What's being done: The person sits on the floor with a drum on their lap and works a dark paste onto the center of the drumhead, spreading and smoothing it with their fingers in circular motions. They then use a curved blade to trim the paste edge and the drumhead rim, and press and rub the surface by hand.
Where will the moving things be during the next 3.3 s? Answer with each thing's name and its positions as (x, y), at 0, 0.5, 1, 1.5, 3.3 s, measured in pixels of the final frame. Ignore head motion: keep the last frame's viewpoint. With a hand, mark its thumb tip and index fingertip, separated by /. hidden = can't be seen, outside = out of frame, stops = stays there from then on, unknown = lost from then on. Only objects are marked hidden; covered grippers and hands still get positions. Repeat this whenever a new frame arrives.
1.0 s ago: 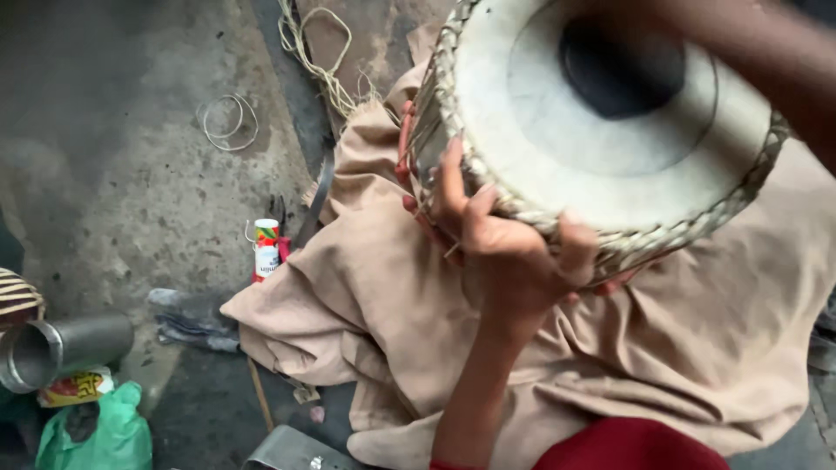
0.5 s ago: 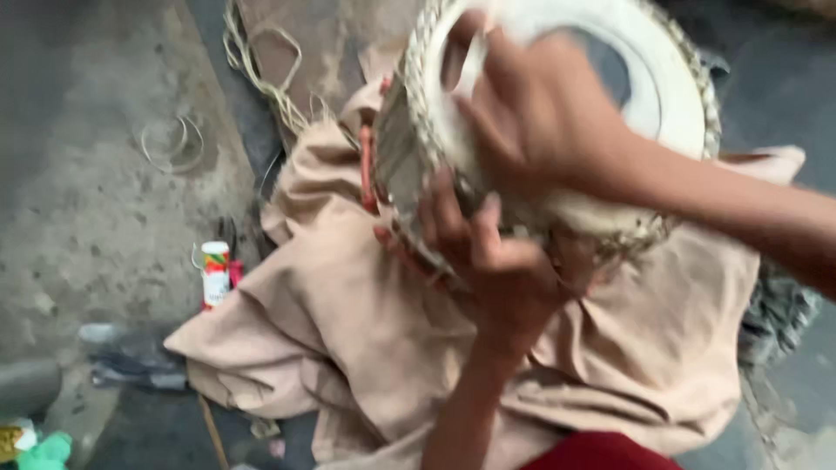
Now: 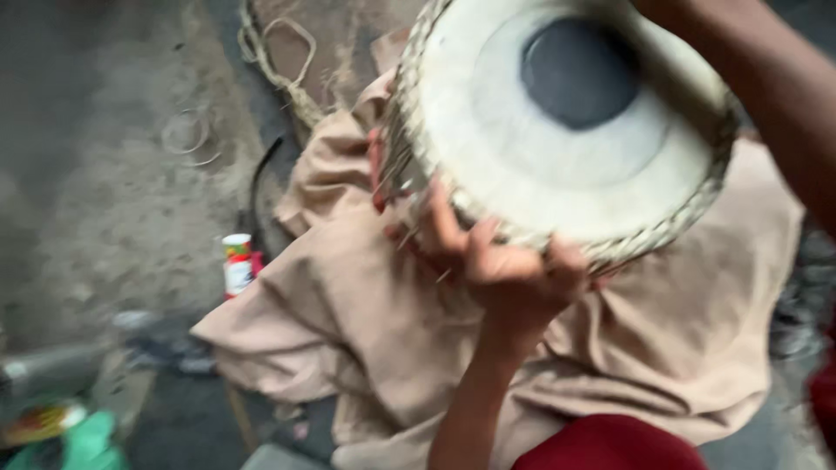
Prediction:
tabla drum with black center and braided rim: (564, 107) (565, 100) (533, 150) (524, 151) (478, 134)
smooth black rubbing tool: hidden (519, 196) (605, 125) (691, 53) (707, 80)
left hand: (574, 220)/(499, 198) (561, 253)/(490, 240) (493, 278)/(429, 228) (629, 261)/(610, 138) (420, 36)/(418, 50)
right hand: (546, 53)/(570, 57) (532, 167)/(557, 159) unknown

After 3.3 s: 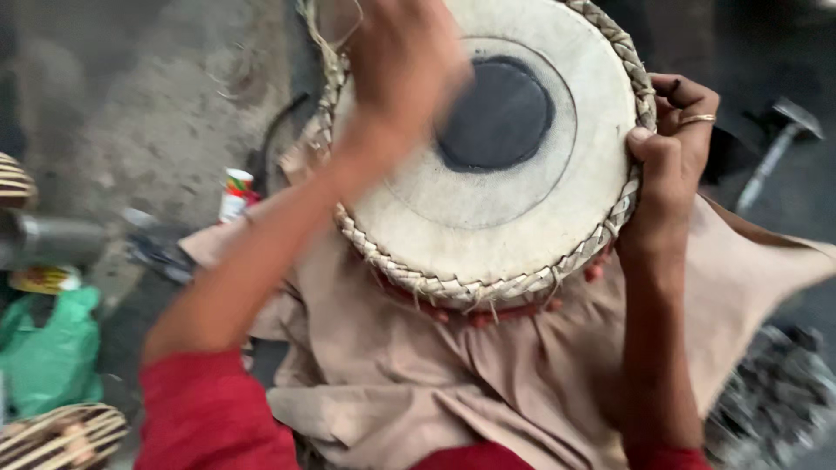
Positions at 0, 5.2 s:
tabla drum with black center and braided rim: (486, 141) (507, 171)
left hand: (448, 30)/(443, 43) (477, 81)/(492, 70)
right hand: (639, 137)/(648, 90) (650, 288)/(639, 310)

